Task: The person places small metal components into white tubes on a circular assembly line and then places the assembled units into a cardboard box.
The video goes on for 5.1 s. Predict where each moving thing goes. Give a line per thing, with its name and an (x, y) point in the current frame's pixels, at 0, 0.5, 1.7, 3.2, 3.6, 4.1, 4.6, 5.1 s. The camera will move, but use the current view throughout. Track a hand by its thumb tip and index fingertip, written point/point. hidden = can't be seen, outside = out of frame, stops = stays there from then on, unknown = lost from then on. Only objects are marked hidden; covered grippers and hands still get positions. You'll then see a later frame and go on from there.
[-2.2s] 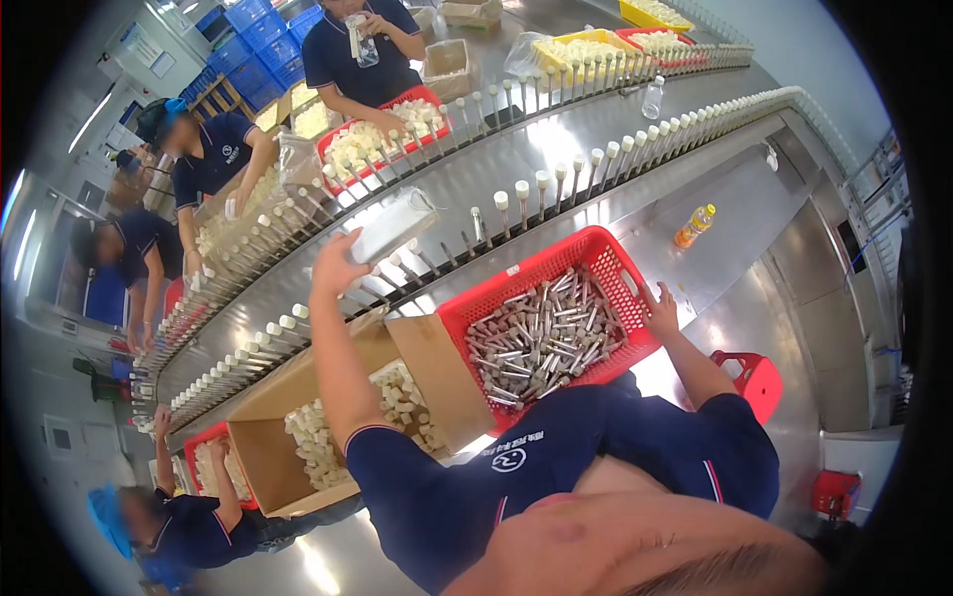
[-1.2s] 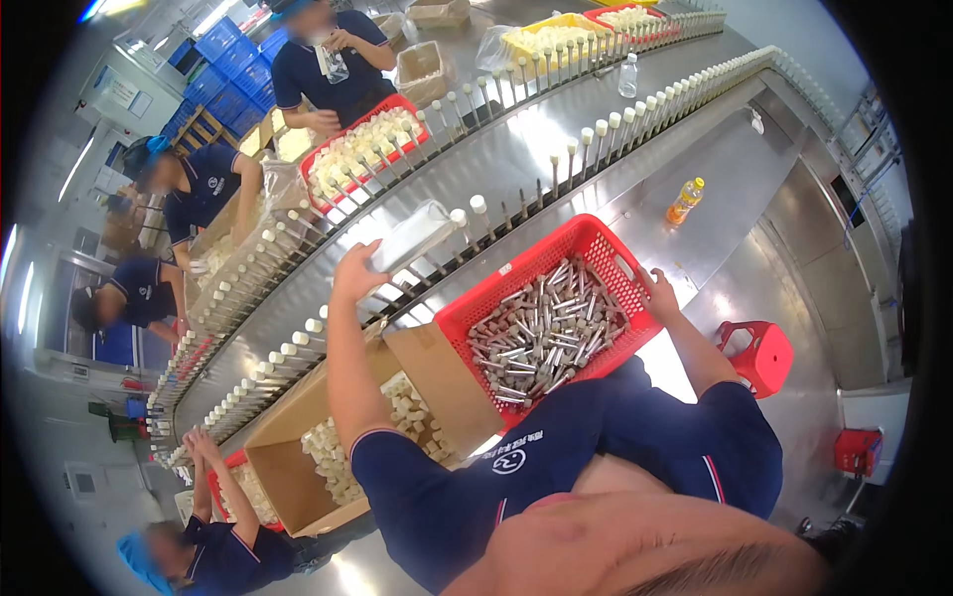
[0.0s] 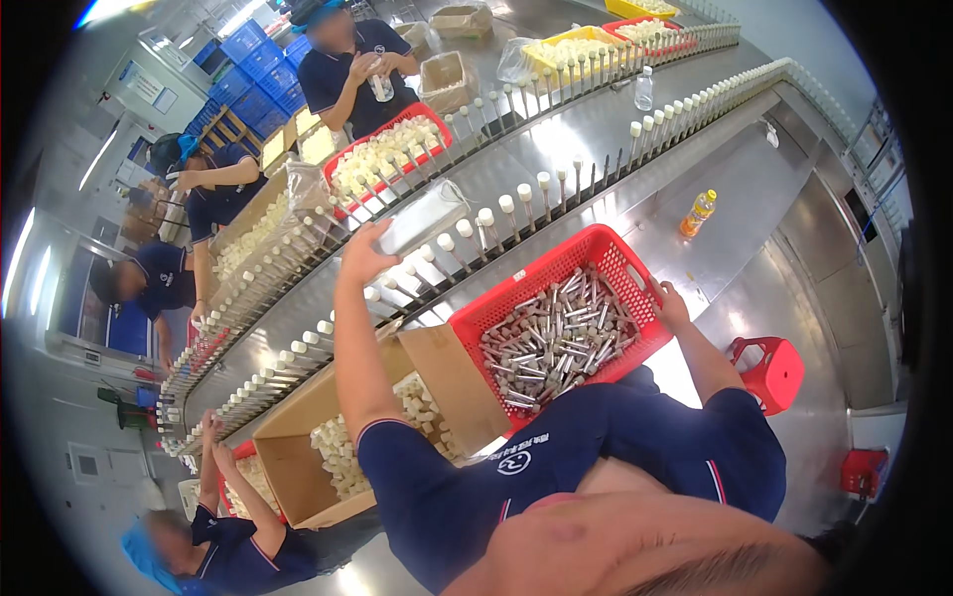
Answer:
white wrapped rectangular block: (421, 219) (432, 225) (465, 212) (497, 198) (494, 197) (524, 188) (533, 178) (514, 171)
left hand: (398, 260)/(388, 221) (408, 264)/(400, 226) (452, 244)/(433, 211) (590, 348)/(581, 344) (614, 379)/(606, 371) (617, 385)/(619, 368) (618, 373)/(618, 368) (571, 372)/(553, 375)
right hand: (653, 304)/(652, 276) (652, 305)/(650, 277) (466, 237)/(455, 200) (497, 227)/(482, 189) (489, 224)/(476, 186) (521, 212)/(511, 174) (534, 201)/(516, 166) (512, 197)/(496, 163)

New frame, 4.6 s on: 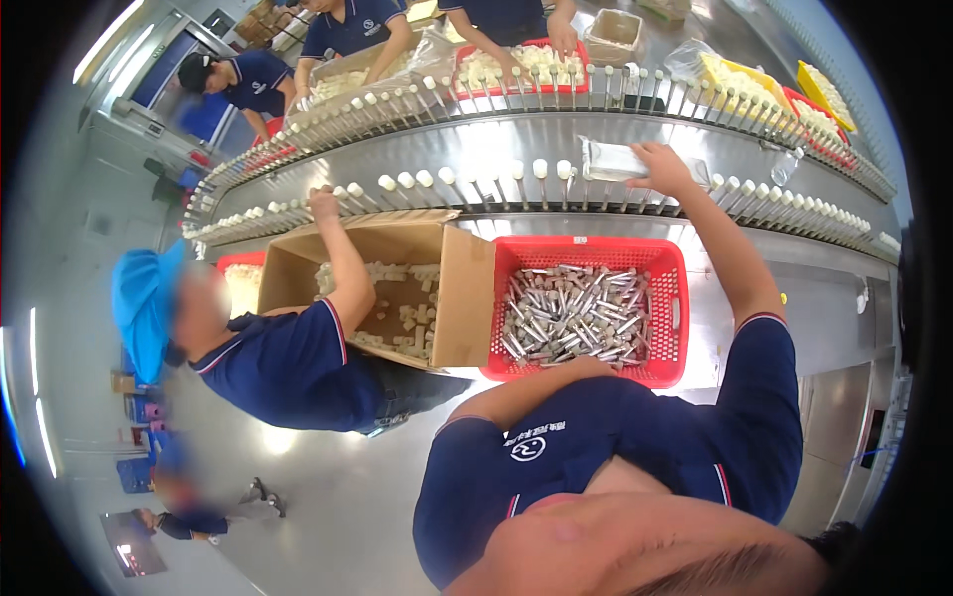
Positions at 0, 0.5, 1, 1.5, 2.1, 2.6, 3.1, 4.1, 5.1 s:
white wrapped rectangular block: (642, 165) (628, 147) (646, 146) (662, 148) (673, 158) (666, 156) (691, 153) (656, 160) (675, 163)
left hand: (606, 384)/(609, 380) (569, 355)/(552, 347) (531, 347)/(520, 356) (530, 336)/(522, 348) (526, 339)/(518, 347) (524, 340)/(515, 347) stops
right hand: (630, 185)/(633, 145) (612, 169)/(615, 130) (638, 166)/(642, 130) (657, 163)/(657, 126) (659, 177)/(664, 142) (651, 172)/(655, 136) (676, 168)/(682, 137) (642, 178)/(644, 145) (661, 185)/(662, 147)

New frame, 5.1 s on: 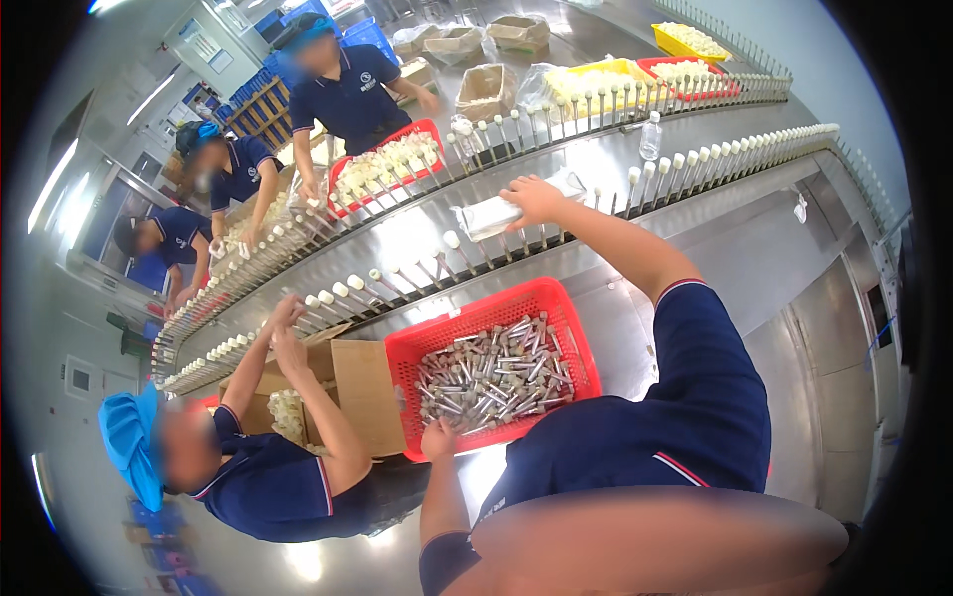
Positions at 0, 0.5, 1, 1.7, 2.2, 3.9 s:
white wrapped rectangular block: (520, 206) (510, 204) (547, 197) (549, 197) (514, 207) (558, 194)
left hand: (443, 417)/(443, 426) (446, 417)/(445, 425) (445, 418)/(444, 426) (445, 419)/(446, 424) (447, 419)/(445, 424) (500, 310)/(494, 302)
right hand: (512, 233)/(504, 195) (501, 229)/(495, 191) (537, 220)/(532, 184) (543, 223)/(536, 185) (507, 232)/(498, 197) (555, 217)/(548, 182)

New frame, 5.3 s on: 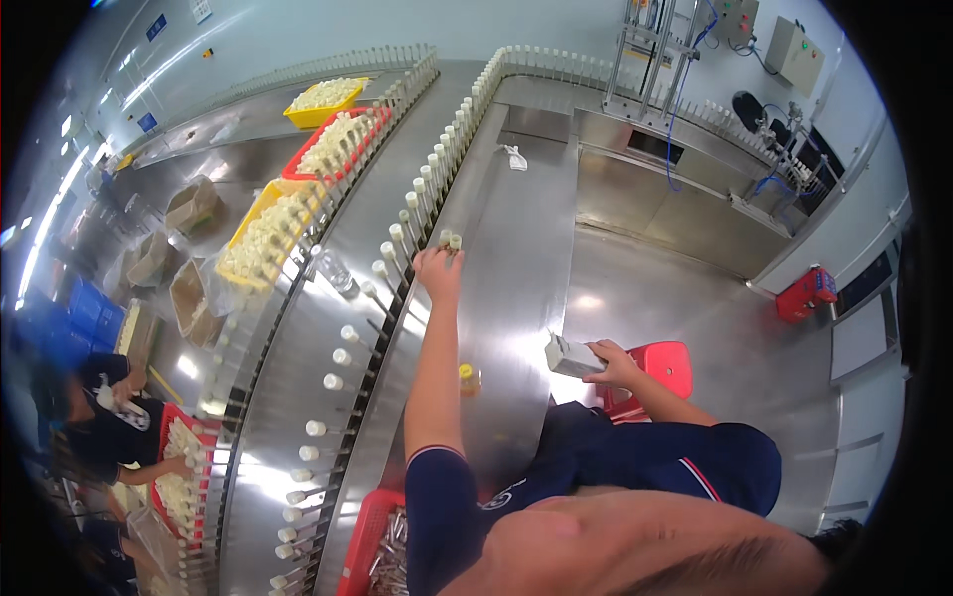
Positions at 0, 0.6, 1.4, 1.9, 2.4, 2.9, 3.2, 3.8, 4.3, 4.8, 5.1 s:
white wrapped rectangular block: (576, 358) (579, 275) (579, 186) (589, 171) (578, 168) (505, 161) (514, 175) (450, 133) (434, 135) (427, 136) (434, 128)
bunch of metal pegs: (448, 243) (415, 198) (491, 125) (478, 107) (526, 125) (530, 280) (499, 430) hidden hidden hidden hidden
left hand: (457, 256)/(447, 252) (431, 198)/(424, 200) (498, 132)/(495, 128) (489, 112)/(487, 109) (542, 131)/(537, 127) (543, 270)/(536, 272) (498, 412)/(499, 418) (479, 456)/(469, 460) (639, 321)/(639, 324) (628, 315)/(625, 324) (641, 333)/(640, 341)
right hand: (585, 383)/(586, 346) (590, 291)/(583, 264) (589, 197)/(580, 181) (598, 177)/(589, 167) (590, 175)/(578, 163) (523, 166)/(502, 152) (534, 178)/(512, 166) (465, 143)/(439, 124) (440, 140)/(415, 129) (440, 147)/(414, 138) (444, 138)/(420, 128)

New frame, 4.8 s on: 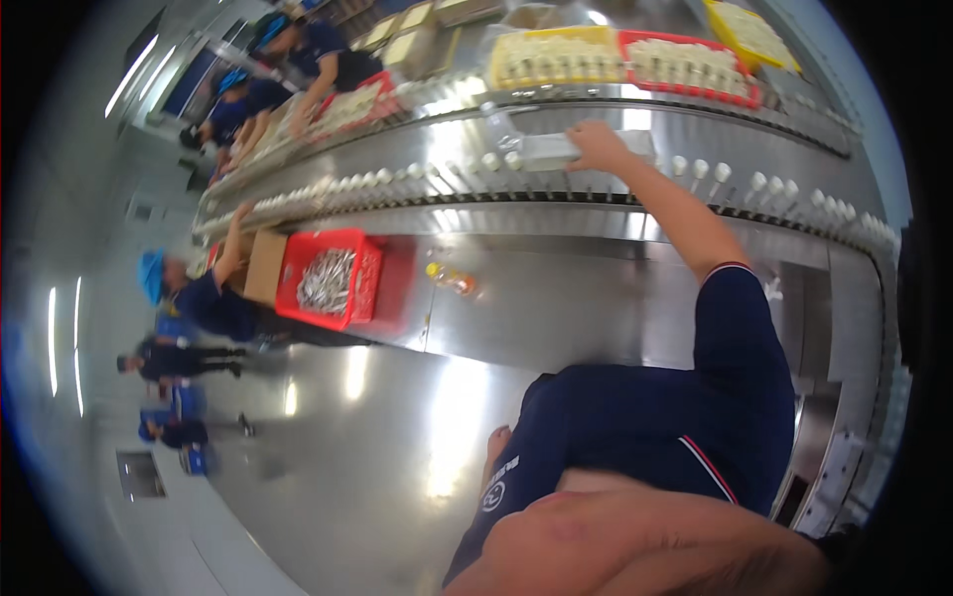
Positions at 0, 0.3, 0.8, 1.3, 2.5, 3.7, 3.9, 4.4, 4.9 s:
white wrapped rectangular block: (584, 149) (601, 151) (554, 154) (569, 152) (499, 168) (454, 159) (474, 171) (437, 168) (425, 166)
metal peg with gray tip: hidden hidden hidden (487, 175) (454, 179) (339, 247) hidden hidden hidden
left hand: (508, 430)/(507, 427) (502, 445)/(502, 445) (452, 301)/(447, 292) (496, 178)/(495, 175) (454, 184)/(454, 176) (356, 251)/(350, 247) (359, 258)/(355, 254) (364, 191)/(366, 195) (338, 274)/(331, 277)
right hand: (570, 171)/(571, 137) (586, 169)/(590, 136) (538, 173)/(543, 142) (559, 171)/(562, 132) (492, 188)/(492, 153) (451, 179)/(452, 144) (464, 189)/(467, 157) (430, 186)/(435, 155) (421, 181)/(422, 151)

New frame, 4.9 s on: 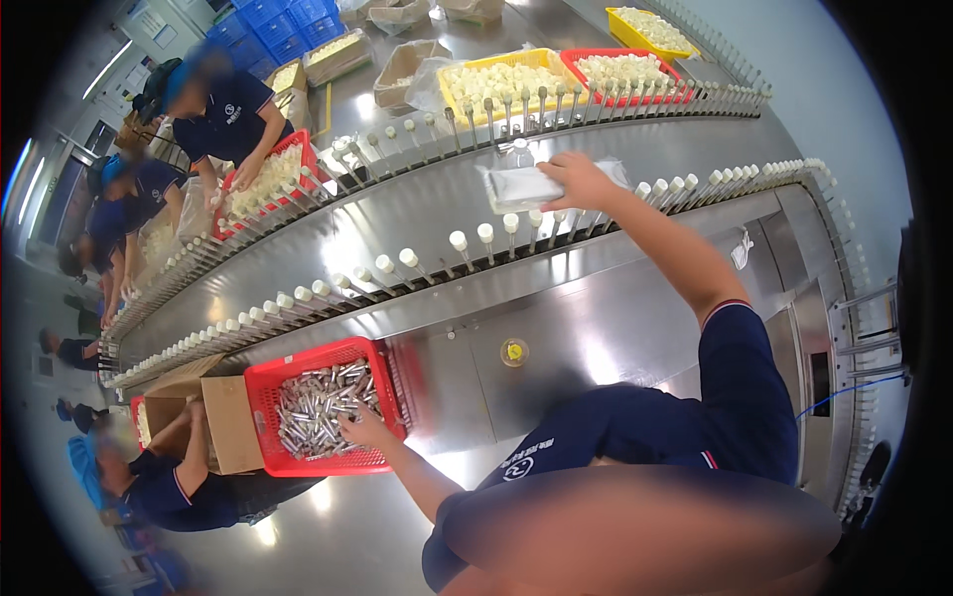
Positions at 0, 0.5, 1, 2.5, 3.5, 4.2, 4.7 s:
white wrapped rectangular block: (552, 185) (550, 172) (556, 180) (499, 185) (407, 237) (371, 250) (366, 248)
left hand: (356, 402)/(340, 411) (506, 458)/(503, 455) (503, 490)/(504, 487) (433, 500)/(437, 496) (369, 484)/(373, 480) (311, 446)/(316, 441) (307, 446)/(314, 450)
right hand: (548, 207)/(542, 165) (541, 198)/(532, 155) (547, 203)/(540, 165) (494, 211)/(486, 164) (407, 260)/(400, 219) (362, 277)/(359, 236) (354, 273)/(350, 231)

